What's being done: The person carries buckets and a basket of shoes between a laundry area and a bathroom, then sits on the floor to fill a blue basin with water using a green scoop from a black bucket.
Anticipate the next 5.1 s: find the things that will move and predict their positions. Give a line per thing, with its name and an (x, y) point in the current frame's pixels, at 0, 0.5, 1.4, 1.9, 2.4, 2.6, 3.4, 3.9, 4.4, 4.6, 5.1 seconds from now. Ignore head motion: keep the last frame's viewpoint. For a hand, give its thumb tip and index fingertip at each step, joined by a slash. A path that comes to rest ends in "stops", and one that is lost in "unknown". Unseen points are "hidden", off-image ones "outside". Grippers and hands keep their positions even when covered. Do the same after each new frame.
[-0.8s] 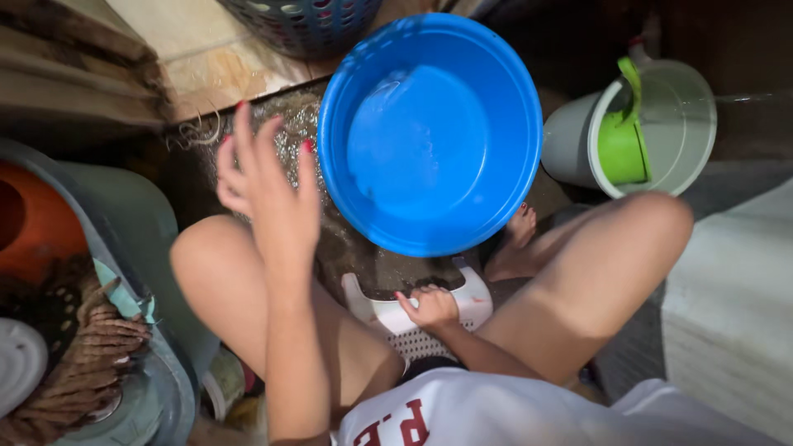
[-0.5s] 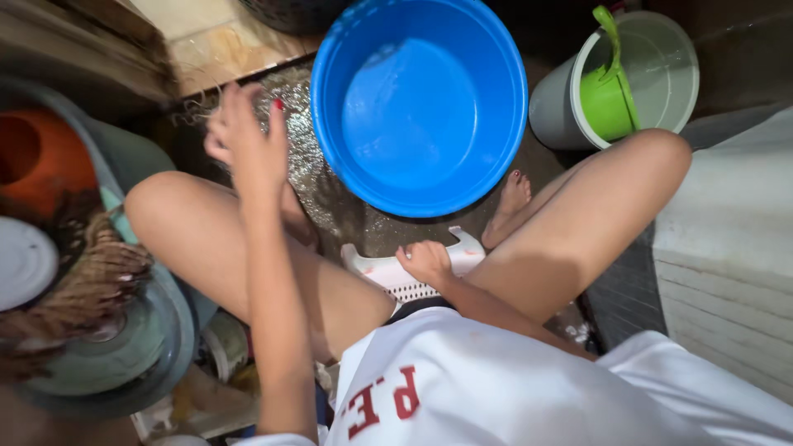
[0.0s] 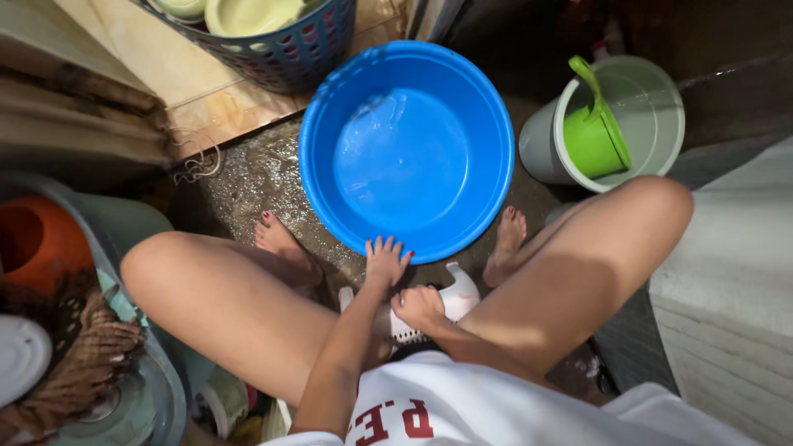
white plastic stool: (409, 317) (419, 355) (419, 341) stops
blue plastic basin: (406, 151) (404, 173) (411, 170) stops
left hand: (412, 249)/(401, 237) (413, 245)/(401, 230) (429, 335)/(423, 332) (510, 280)/(513, 273) (436, 274)/(429, 276) (427, 295)/(426, 276) (283, 445)/(278, 431) outside (377, 444)/outside outside (379, 444)/outside
right hand: (395, 296)/(404, 305) (396, 286)/(405, 294) (400, 277)/(411, 283) (405, 217)/(404, 221) (434, 209)/(435, 211) (419, 215)/(419, 214) (437, 236)/(443, 227) (450, 242)/(454, 233) (458, 226)/(463, 220) (457, 227)/(459, 223) (461, 230)/(461, 227)

